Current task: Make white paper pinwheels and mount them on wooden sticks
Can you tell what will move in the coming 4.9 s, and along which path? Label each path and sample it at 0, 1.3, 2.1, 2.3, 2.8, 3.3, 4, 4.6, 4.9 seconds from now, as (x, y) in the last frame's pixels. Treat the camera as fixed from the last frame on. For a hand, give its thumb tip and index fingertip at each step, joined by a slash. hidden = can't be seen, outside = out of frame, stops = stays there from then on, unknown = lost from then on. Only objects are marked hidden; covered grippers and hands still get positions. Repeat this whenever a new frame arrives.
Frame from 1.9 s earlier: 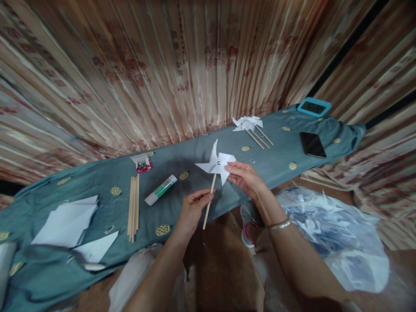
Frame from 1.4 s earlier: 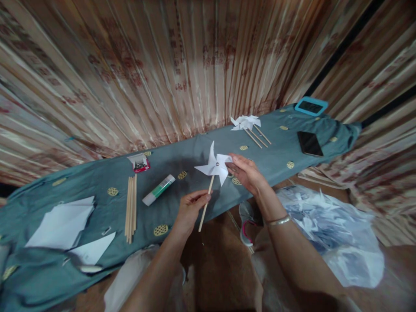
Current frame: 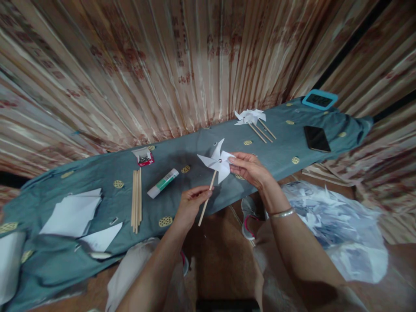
white paper pinwheel on a wooden stick: (218, 165) (214, 159) (214, 160) (213, 160) (215, 160) (220, 161) (217, 157) stops
left hand: (215, 192)/(213, 188) (213, 188)/(211, 184) (213, 188)/(212, 185) (213, 187)/(212, 184) (213, 189)/(211, 185) (218, 189)/(217, 186) (217, 184)/(216, 181) stops
right hand: (228, 160)/(227, 156) (227, 156)/(223, 161) (222, 160)/(221, 163) (220, 162)/(218, 167) (236, 151)/(236, 159) (229, 156)/(229, 160) (223, 156)/(222, 158) (222, 153)/(220, 163) (234, 148)/(233, 154)

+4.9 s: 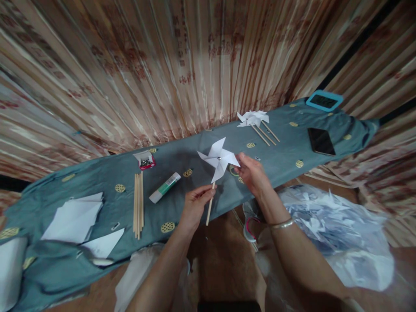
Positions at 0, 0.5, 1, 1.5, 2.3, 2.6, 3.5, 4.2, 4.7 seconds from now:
right hand: (239, 154)/(237, 159) (235, 159)/(236, 162) (226, 165)/(228, 168) (219, 170)/(220, 174) (234, 160)/(235, 163) (231, 162)/(233, 166) (219, 171)/(225, 178) (223, 169)/(227, 178) (244, 155)/(240, 157)

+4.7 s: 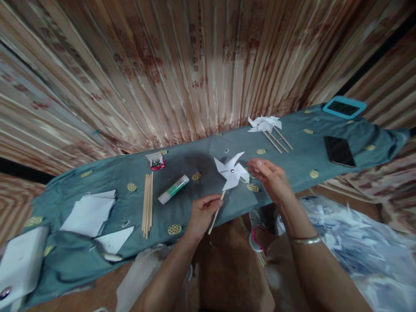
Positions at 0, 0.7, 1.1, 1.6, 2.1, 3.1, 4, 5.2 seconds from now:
right hand: (256, 162)/(252, 163) (240, 170)/(241, 174) (237, 172)/(238, 176) (232, 175)/(231, 176) (230, 175)/(229, 180) (245, 170)/(245, 172) (246, 170)/(240, 179) (245, 177)/(245, 179)

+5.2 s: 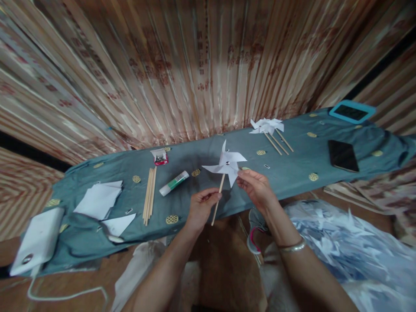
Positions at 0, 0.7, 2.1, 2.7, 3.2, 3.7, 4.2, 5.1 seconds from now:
white paper pinwheel on a wooden stick: (227, 166) (224, 167) (244, 167) (238, 165) (237, 164) (239, 169) (237, 168) (219, 154)
left hand: (224, 194)/(221, 191) (223, 196)/(221, 191) (232, 204)/(229, 200) (231, 201)/(228, 197) (231, 201)/(228, 197) (232, 203)/(229, 200) (231, 203)/(228, 200) (222, 190)/(220, 187)
right hand: (238, 173)/(239, 175) (231, 177)/(232, 180) (247, 167)/(246, 173) (243, 170)/(240, 172) (243, 172)/(240, 171) (245, 169)/(242, 171) (244, 169)/(241, 171) (227, 183)/(229, 186)

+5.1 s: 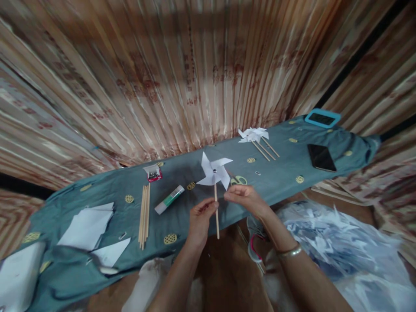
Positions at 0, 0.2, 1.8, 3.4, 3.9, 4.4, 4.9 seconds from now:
white paper pinwheel on a wooden stick: (214, 173) (205, 169) (246, 137) (243, 141) stops
left hand: (220, 203)/(217, 199) (216, 199)/(212, 195) (231, 222)/(228, 210) (111, 205)/(115, 200) (105, 236)/(96, 226) (87, 238)/(93, 234) (84, 238)/(85, 237)
right hand: (224, 196)/(226, 198) (215, 209)/(220, 211) (255, 153)/(260, 151) (198, 197)/(198, 188) stops

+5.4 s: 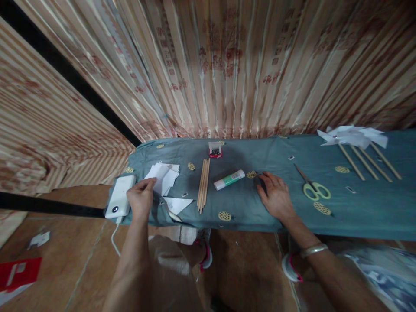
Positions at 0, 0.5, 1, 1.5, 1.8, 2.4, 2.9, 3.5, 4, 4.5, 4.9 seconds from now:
square white paper sheet: (158, 177) (239, 185) (276, 202) (272, 200) (274, 196) stops
left hand: (154, 179)/(154, 179) (221, 180)/(218, 180) (271, 207)/(262, 201) (270, 204)/(249, 187) (258, 203)/(263, 196) (261, 196)/(262, 197) (272, 223)/(279, 209) (272, 223)/(276, 207) (274, 224)/(277, 207) (274, 225)/(276, 207) (269, 222)/(274, 207)
right hand: (258, 186)/(258, 177) (281, 187)/(272, 176) (282, 186)/(282, 174) (285, 216)/(274, 204) (284, 212)/(276, 209) (288, 204)/(286, 207) (285, 200)/(283, 204) (284, 199)/(283, 204) (283, 198)/(282, 202) (280, 199)/(282, 201) (280, 204)/(282, 197)

